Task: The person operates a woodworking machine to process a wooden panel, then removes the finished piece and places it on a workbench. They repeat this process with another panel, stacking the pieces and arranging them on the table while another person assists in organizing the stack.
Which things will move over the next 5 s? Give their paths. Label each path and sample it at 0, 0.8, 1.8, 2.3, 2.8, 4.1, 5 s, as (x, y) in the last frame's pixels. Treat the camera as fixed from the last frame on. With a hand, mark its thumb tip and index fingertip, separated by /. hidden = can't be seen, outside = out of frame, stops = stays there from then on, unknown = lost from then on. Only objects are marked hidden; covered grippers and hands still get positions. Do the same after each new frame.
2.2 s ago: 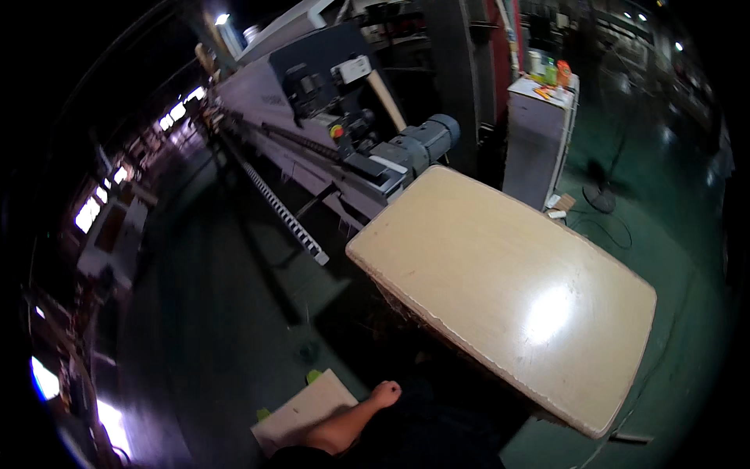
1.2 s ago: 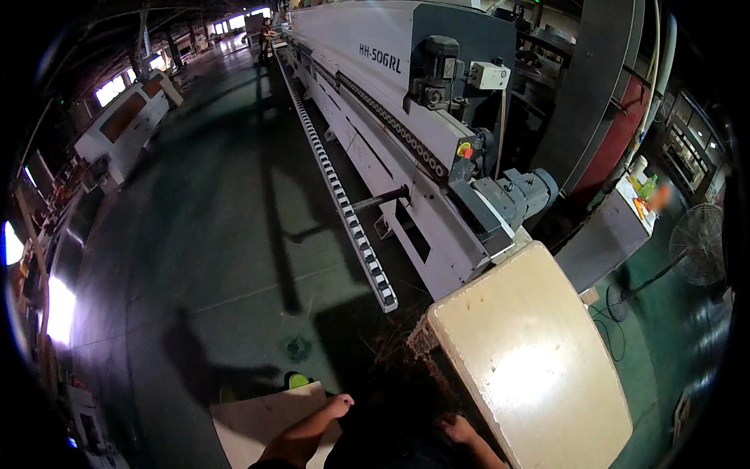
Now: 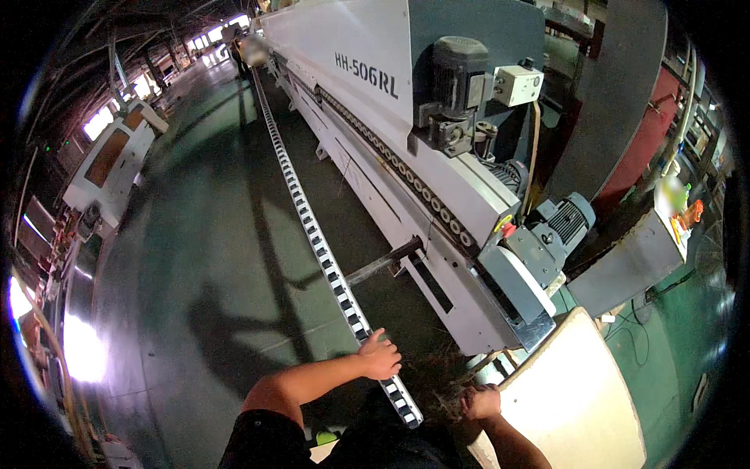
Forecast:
left hand: (397, 366)/(391, 361) (411, 354)/(396, 353) (401, 350)/(394, 349) stops

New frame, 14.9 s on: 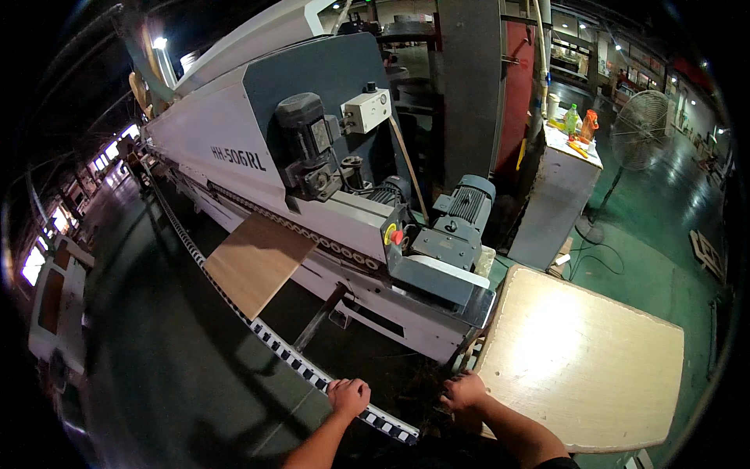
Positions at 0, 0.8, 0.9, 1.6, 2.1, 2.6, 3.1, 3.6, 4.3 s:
large square wooden panel: (258, 261) (258, 261) (258, 261) (278, 288) (321, 307) (366, 323) (409, 340) (479, 372) (671, 392)
left hand: (365, 385)/(363, 387) (351, 356)/(349, 347) (345, 351)/(343, 342) (315, 332)/(313, 320) (295, 315)/(292, 300) (320, 317)/(317, 317) (358, 327)/(359, 331) (403, 356)/(403, 361) (543, 371)/(549, 354)
right hand: (442, 398)/(452, 388) (367, 342)/(365, 342) (366, 340)/(364, 339) (376, 358)/(377, 359) (403, 378)/(404, 378) (444, 397)/(441, 397) (488, 403)/(482, 407) (533, 427)/(525, 432) (637, 442)/(631, 438)

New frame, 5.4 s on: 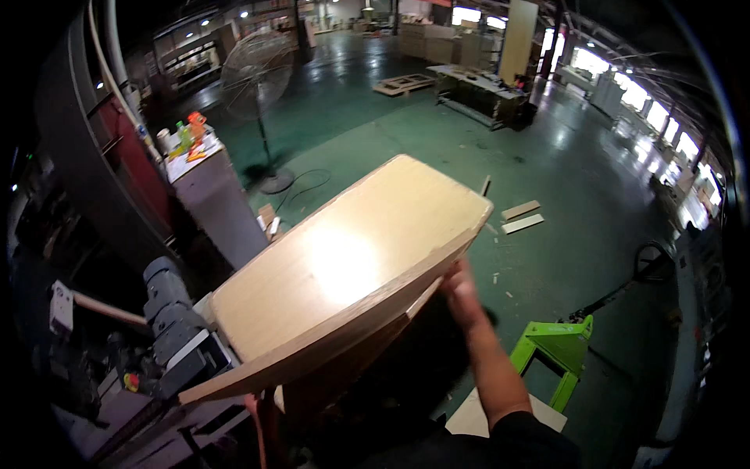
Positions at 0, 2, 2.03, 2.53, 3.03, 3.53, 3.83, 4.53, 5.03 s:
large square wooden panel: (346, 334) (291, 272) (291, 276) (289, 301) (291, 310) (284, 323) (289, 323) (269, 352) (269, 352)
left hand: (270, 383)/(259, 373) (245, 334)/(249, 336) (247, 337)/(251, 340) (245, 365)/(244, 367) (274, 388)/(259, 388) (265, 388)/(262, 390) (269, 382)/(266, 383) (265, 398)/(260, 400) outside
right hand: (451, 270)/(447, 250) (358, 232)/(361, 243) (355, 234)/(358, 245) (340, 260)/(343, 258) (351, 286)/(354, 274) (350, 294)/(348, 282) (355, 288)/(354, 277) (289, 346)/(272, 339) (277, 454)/(260, 455)

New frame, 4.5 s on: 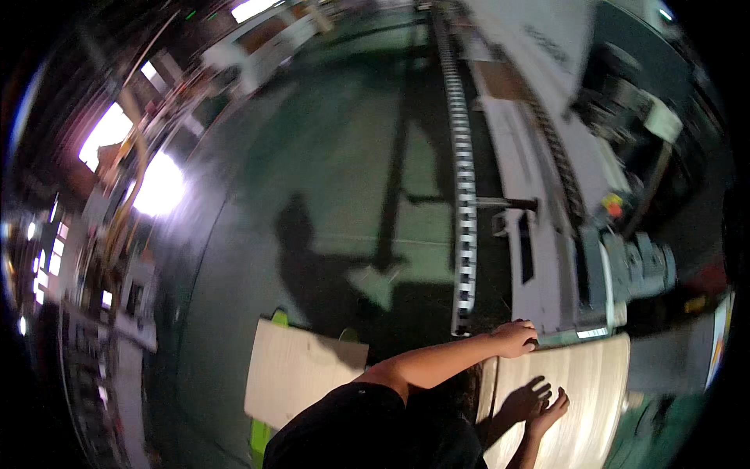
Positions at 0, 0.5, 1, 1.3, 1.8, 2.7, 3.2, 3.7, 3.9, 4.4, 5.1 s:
narrow rectangular wooden panel: (500, 80) (500, 80) (500, 80) (500, 80) (500, 80) (500, 80) (500, 80) (500, 80) (500, 80) (500, 80) (558, 304)
left hand: (529, 346)/(531, 338) (384, 332)/(383, 334) (398, 312)/(397, 313) (456, 246)/(456, 242) (483, 293)/(488, 282) (482, 291)/(487, 272) (481, 288)/(486, 270) (479, 287)/(485, 269) (479, 287)/(485, 270) (486, 272)/(491, 257) (538, 240)/(538, 228)
right hand: (544, 400)/(561, 390) (477, 305)/(486, 286) (467, 334)/(475, 317) (483, 359)/(490, 352) (525, 410)/(543, 408) (525, 408)/(542, 406) (524, 406)/(541, 406) (523, 405)/(540, 406) (524, 405)/(540, 405) (534, 388)/(546, 389) (542, 376)/(543, 383)

